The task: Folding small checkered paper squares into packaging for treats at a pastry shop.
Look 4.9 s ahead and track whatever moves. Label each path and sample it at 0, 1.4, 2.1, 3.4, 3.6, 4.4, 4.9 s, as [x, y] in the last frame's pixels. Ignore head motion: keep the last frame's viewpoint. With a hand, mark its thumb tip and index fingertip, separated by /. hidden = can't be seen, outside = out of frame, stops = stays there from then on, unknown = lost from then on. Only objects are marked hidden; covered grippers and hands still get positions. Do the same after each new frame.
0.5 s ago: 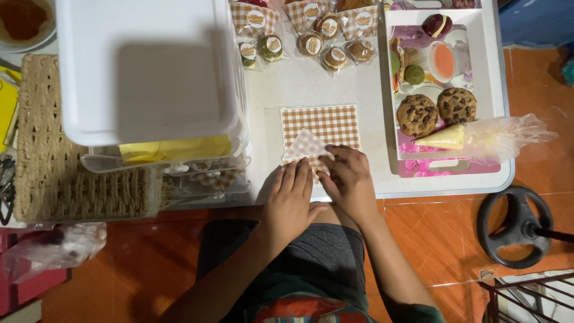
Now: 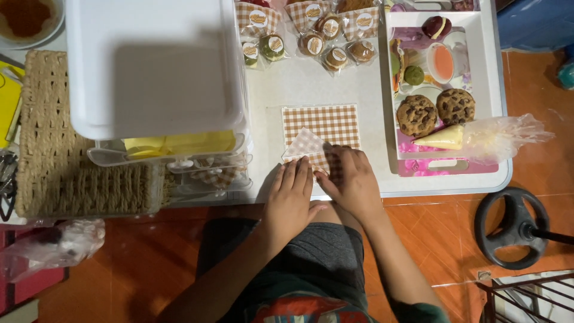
left hand: [328, 208]/[310, 169] [328, 216]/[325, 177] [329, 213]/[320, 173] [231, 175]/[217, 175] [233, 176]/[219, 169] [226, 172]/[227, 165] [218, 164]/[219, 161]
right hand: [316, 173]/[331, 153] [329, 159]/[332, 142] [329, 180]/[329, 157] [329, 180]/[326, 163] stops

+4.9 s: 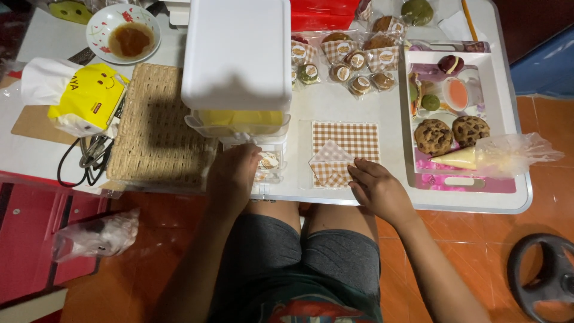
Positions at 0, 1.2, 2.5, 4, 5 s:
small round logo sticker: hidden [323, 218] [333, 220] [337, 225] [332, 222]
left hand: [258, 157]/[260, 155] [312, 222]/[286, 193] [324, 227]/[297, 197] [324, 232]/[295, 204] [320, 231]/[302, 207]
right hand: [350, 184]/[350, 170] [323, 219]/[327, 198] [329, 223]/[346, 206] [332, 226]/[350, 210] [330, 229]/[343, 215]

